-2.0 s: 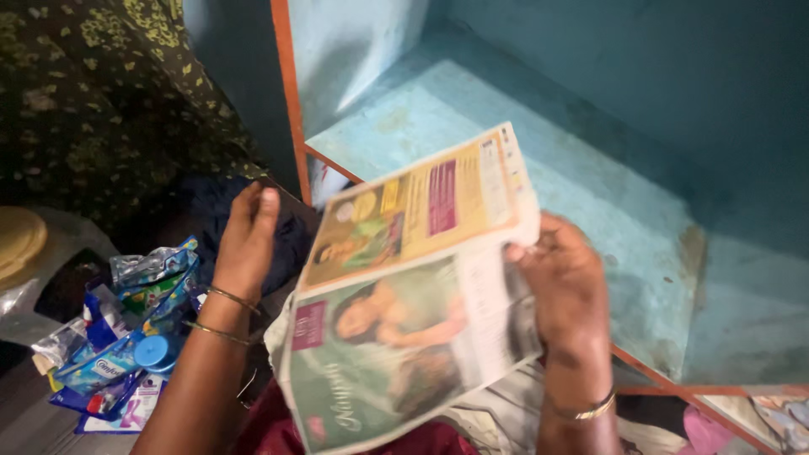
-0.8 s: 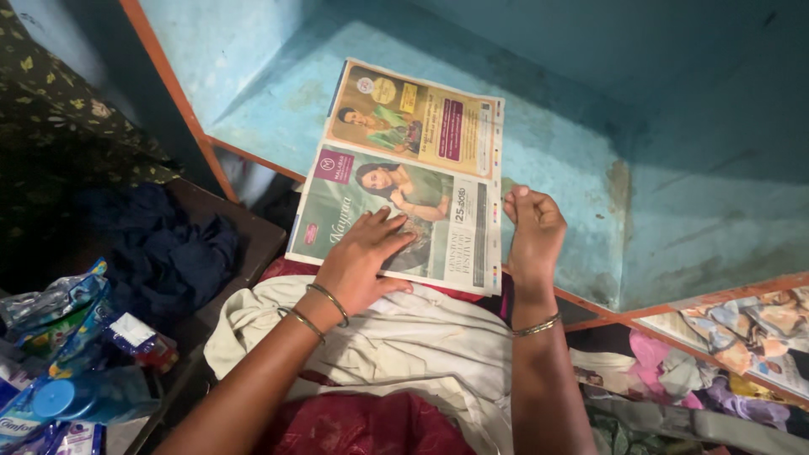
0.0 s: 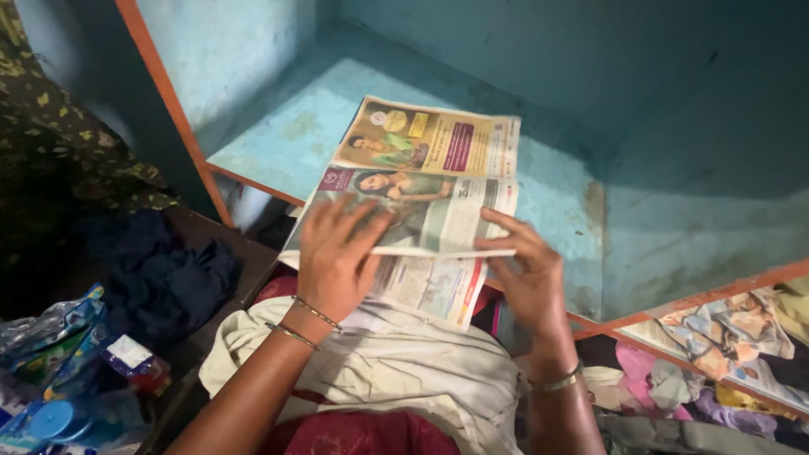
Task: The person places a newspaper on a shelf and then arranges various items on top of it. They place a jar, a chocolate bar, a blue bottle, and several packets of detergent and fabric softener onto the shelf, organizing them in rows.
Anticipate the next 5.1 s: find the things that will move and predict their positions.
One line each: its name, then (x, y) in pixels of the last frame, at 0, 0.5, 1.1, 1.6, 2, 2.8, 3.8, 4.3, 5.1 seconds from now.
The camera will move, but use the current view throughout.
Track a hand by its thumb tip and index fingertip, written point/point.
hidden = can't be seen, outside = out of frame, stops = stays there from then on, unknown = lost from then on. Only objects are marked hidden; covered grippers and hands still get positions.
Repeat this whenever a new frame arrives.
newspaper sheet: (411, 196) (476, 200) (460, 189) (436, 169) (439, 169) (442, 176) (441, 169) (442, 162) (442, 162)
left hand: (374, 251)/(387, 212) (341, 193)/(335, 175) (322, 196)/(334, 188) (353, 211)/(347, 193) (381, 225)/(374, 199) (343, 92)/(299, 73) (423, 201)/(420, 154) (418, 197)/(401, 154) (392, 184)/(371, 140)
right hand: (484, 256)/(478, 240) (667, 148)/(675, 134) (635, 322)/(637, 317) (602, 295)/(594, 274) (606, 274)/(598, 240) (450, 217)/(462, 191) (406, 180)/(425, 158) (509, 196)/(540, 174) (523, 258)/(559, 233)

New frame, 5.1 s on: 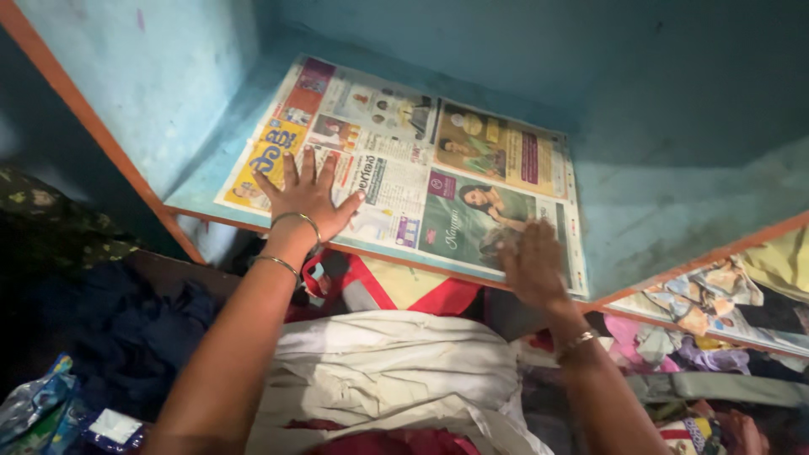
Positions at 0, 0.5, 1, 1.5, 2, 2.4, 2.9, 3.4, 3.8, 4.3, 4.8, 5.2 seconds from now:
left hand: (359, 197)/(331, 153) (332, 180)/(304, 153) (358, 192)/(314, 152) (357, 194)/(316, 151) (353, 190)/(319, 154) (363, 240)/(338, 215) (362, 240)/(341, 203) (360, 238)/(338, 201) (347, 272)/(320, 218) (253, 366)/(224, 310) outside outside
right hand: (500, 250)/(532, 221) (338, 202)/(326, 174) (343, 121)/(354, 90) (503, 145)/(523, 128) (519, 231)/(551, 207) (501, 300)/(519, 267) (465, 287)/(497, 252) (466, 282)/(496, 252) (435, 289)/(471, 246) (266, 364)/(251, 331) outside/(89, 446) (150, 448)/(115, 423)

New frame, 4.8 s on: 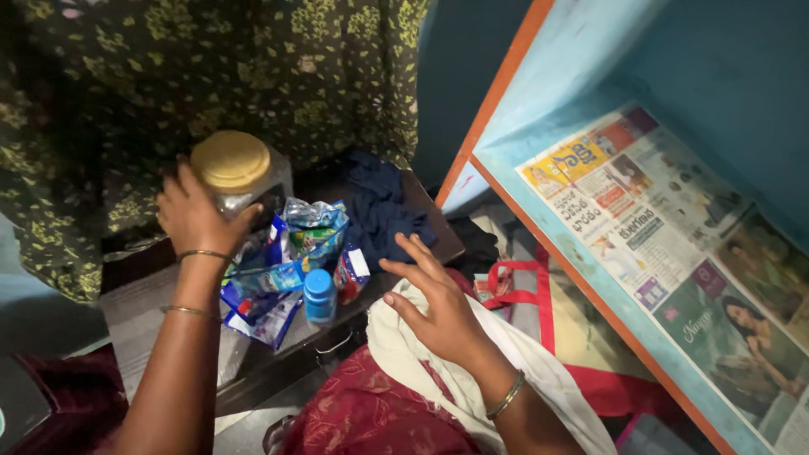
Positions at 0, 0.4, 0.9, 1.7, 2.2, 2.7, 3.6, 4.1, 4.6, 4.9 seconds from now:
clear plastic jar with yellow lid: (240, 187) (236, 188) (370, 131) (743, 297) outside (774, 333) outside outside outside outside
left hand: (256, 208)/(180, 157) (237, 215)/(183, 160) (356, 174)/(328, 76) (729, 281)/(759, 203) (792, 422)/outside (717, 342)/(735, 291) outside outside (765, 448)/outside (677, 410)/(681, 339)
right hand: (387, 299)/(383, 265) (399, 296)/(395, 264) (456, 283)/(471, 238) (729, 375)/outside (757, 392)/outside (748, 420)/outside outside/(786, 453) outside outside (785, 443)/(806, 430)

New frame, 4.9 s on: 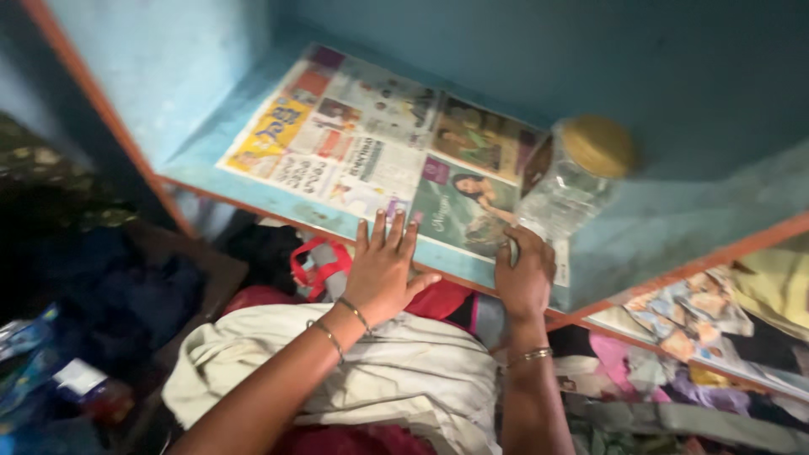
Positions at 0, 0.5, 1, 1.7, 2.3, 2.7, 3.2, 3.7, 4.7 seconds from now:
blue fabric softener bottle: outside outside outside outside (271, 319) (458, 218) (512, 170) (501, 160) (507, 155)
left hand: (437, 276)/(411, 222) (331, 308)/(301, 255) (60, 436)/(4, 388) outside (252, 339)/(277, 296) (414, 219)/(406, 170) (411, 220)/(392, 190) (420, 212)/(403, 186) (484, 185)/(475, 164)
right hand: (506, 245)/(510, 228) (343, 275)/(342, 248) (150, 404)/(125, 375) (129, 432)/(104, 398) (311, 352)/(307, 284) (431, 253)/(447, 217) (483, 190)/(518, 186) (474, 189)/(495, 198) (489, 205)/(506, 192)

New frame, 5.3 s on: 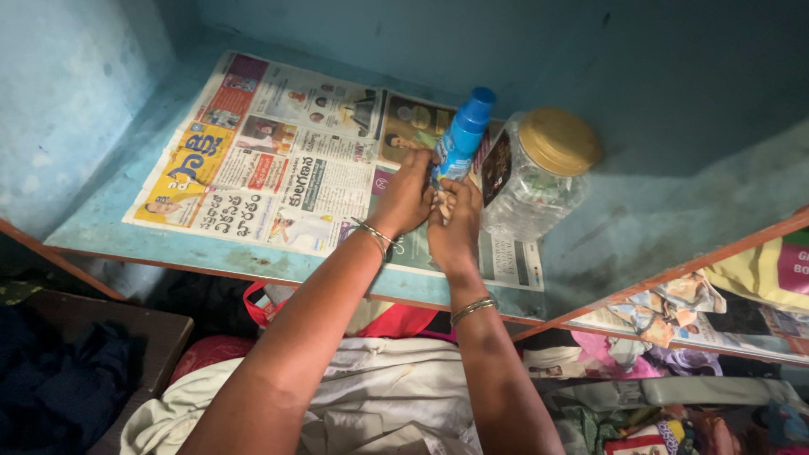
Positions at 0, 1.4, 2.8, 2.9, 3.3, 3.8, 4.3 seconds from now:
left hand: (430, 190)/(436, 159) outside outside outside outside outside outside
right hand: (436, 205)/(446, 183) (34, 452)/(3, 421) outside outside outside outside outside

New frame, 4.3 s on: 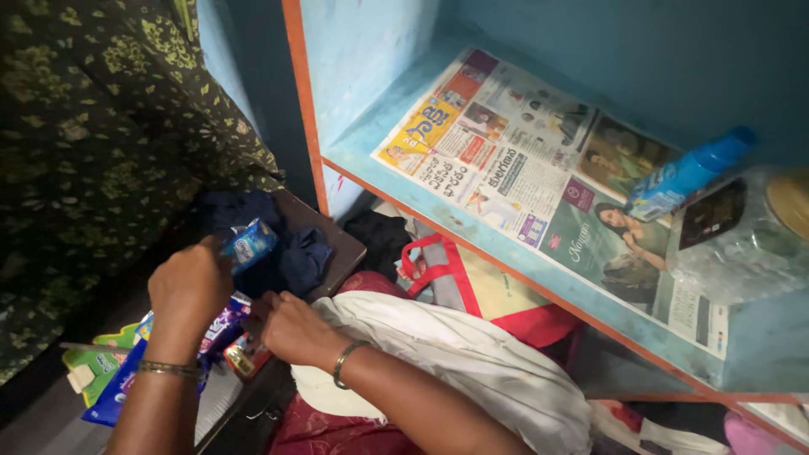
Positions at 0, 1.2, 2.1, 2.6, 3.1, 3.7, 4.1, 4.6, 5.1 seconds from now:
red and blue wrapped bar: (248, 354) (598, 212) (616, 194) (604, 189) stops
strip of light blue sachets: (243, 250) (226, 275) (226, 275) (226, 275) (226, 275) (255, 295) (260, 304) (268, 304) (248, 315)
left hand: (227, 263)/(218, 251) (590, 243)/(595, 200) (577, 225)/(593, 197) (502, 267)/(502, 228) (264, 304)/(258, 276) (238, 335)/(178, 305) (231, 333)/(197, 318) (219, 297)/(201, 304) (204, 313)/(195, 304)
right hand: (262, 334)/(258, 325) (595, 223)/(621, 221) (589, 240)/(593, 225) (513, 231)/(519, 213) (277, 303)/(266, 270) (271, 315)/(234, 305) (274, 314)/(245, 316) (276, 313)/(245, 315) (264, 319)/(240, 310)

